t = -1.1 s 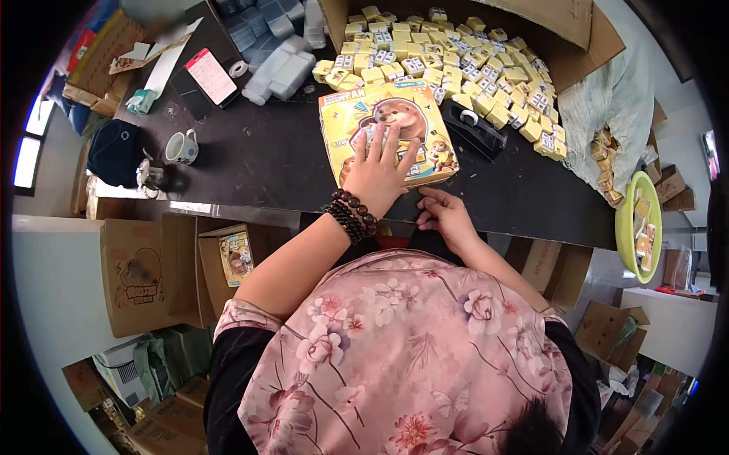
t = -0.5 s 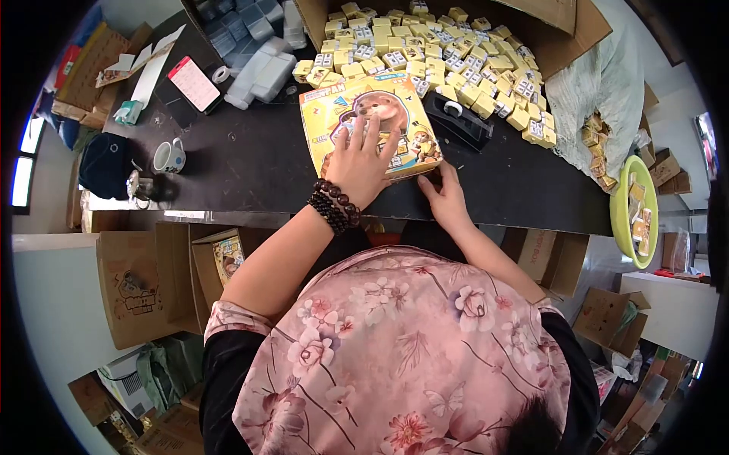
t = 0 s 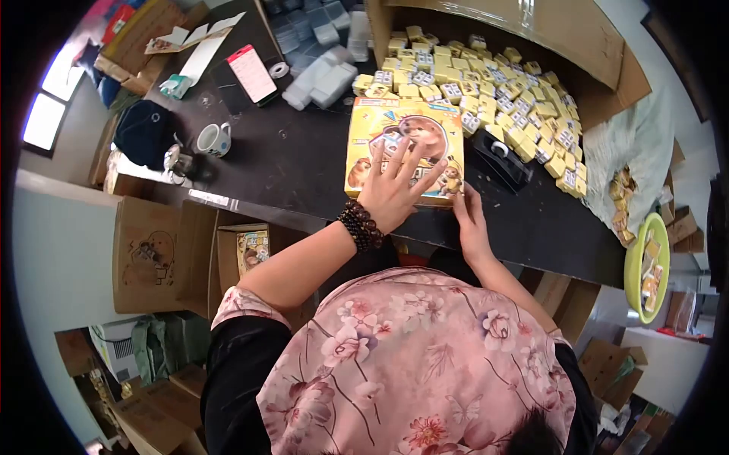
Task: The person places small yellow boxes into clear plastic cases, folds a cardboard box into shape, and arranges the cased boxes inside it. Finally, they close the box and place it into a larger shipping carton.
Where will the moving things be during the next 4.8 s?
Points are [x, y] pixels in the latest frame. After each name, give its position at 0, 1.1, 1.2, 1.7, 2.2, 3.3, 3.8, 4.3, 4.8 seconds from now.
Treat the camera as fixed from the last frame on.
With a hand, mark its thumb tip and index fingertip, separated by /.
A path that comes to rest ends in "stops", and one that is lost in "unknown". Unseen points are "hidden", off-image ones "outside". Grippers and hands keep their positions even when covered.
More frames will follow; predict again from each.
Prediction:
yellow printed display box: [406, 151] [377, 189] [377, 190] [372, 198] [370, 198] [373, 187] [380, 176] [382, 193] [407, 228]
left hand: [417, 201]/[440, 159] [366, 248]/[310, 219] [368, 255]/[309, 221] [361, 259]/[296, 221] [359, 255]/[293, 213] [181, 296]/[222, 274] [206, 210]/[230, 202] [268, 174]/[287, 165] [314, 183]/[335, 176]
right hand: [453, 197]/[456, 185] [419, 239]/[425, 240] [420, 241]/[426, 238] [428, 227]/[413, 226] [426, 217]/[403, 227] [435, 177]/[404, 203] [435, 155]/[412, 191] [441, 183]/[420, 211] [496, 235]/[461, 243]

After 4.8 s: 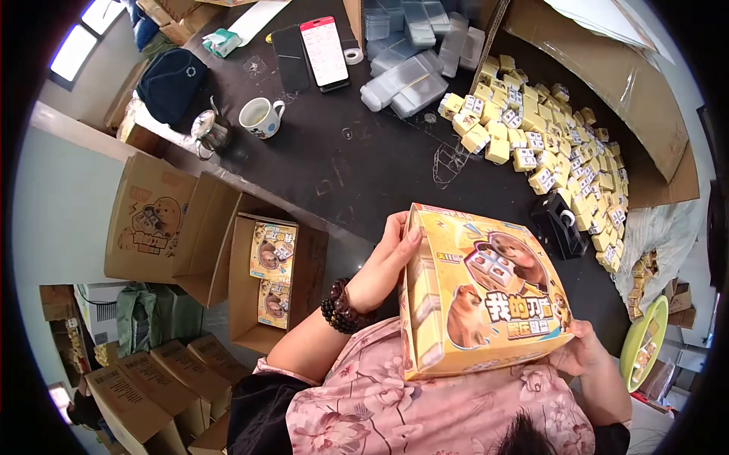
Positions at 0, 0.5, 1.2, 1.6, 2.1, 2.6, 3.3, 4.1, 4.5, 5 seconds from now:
yellow printed display box: [484, 290] [515, 319] [263, 264] [243, 312] [243, 313] [258, 301] [269, 307] [269, 307] [269, 307] hidden
empty brown shipping carton: [212, 239] [212, 239] [212, 239] [212, 239] [212, 239] [212, 239] [208, 240] [179, 254] [166, 301] [220, 305]
left hand: [408, 225]/[424, 215] [433, 185]/[463, 233] [230, 298]/[244, 284] [228, 332]/[236, 324] [225, 331]/[234, 323] [255, 315]/[241, 326] [215, 294]/[207, 291] [172, 291]/[165, 289] [157, 348]/[147, 346] [206, 378]/[198, 374]
right hand: [571, 324]/[528, 315] [604, 344]/[569, 318] [393, 215]/[398, 183] [392, 214]/[392, 184] [392, 213]/[391, 184] [392, 213]/[389, 184] [393, 213]/[390, 183] [394, 213]/[395, 184] [396, 213]/[398, 187] [398, 215]/[400, 187]

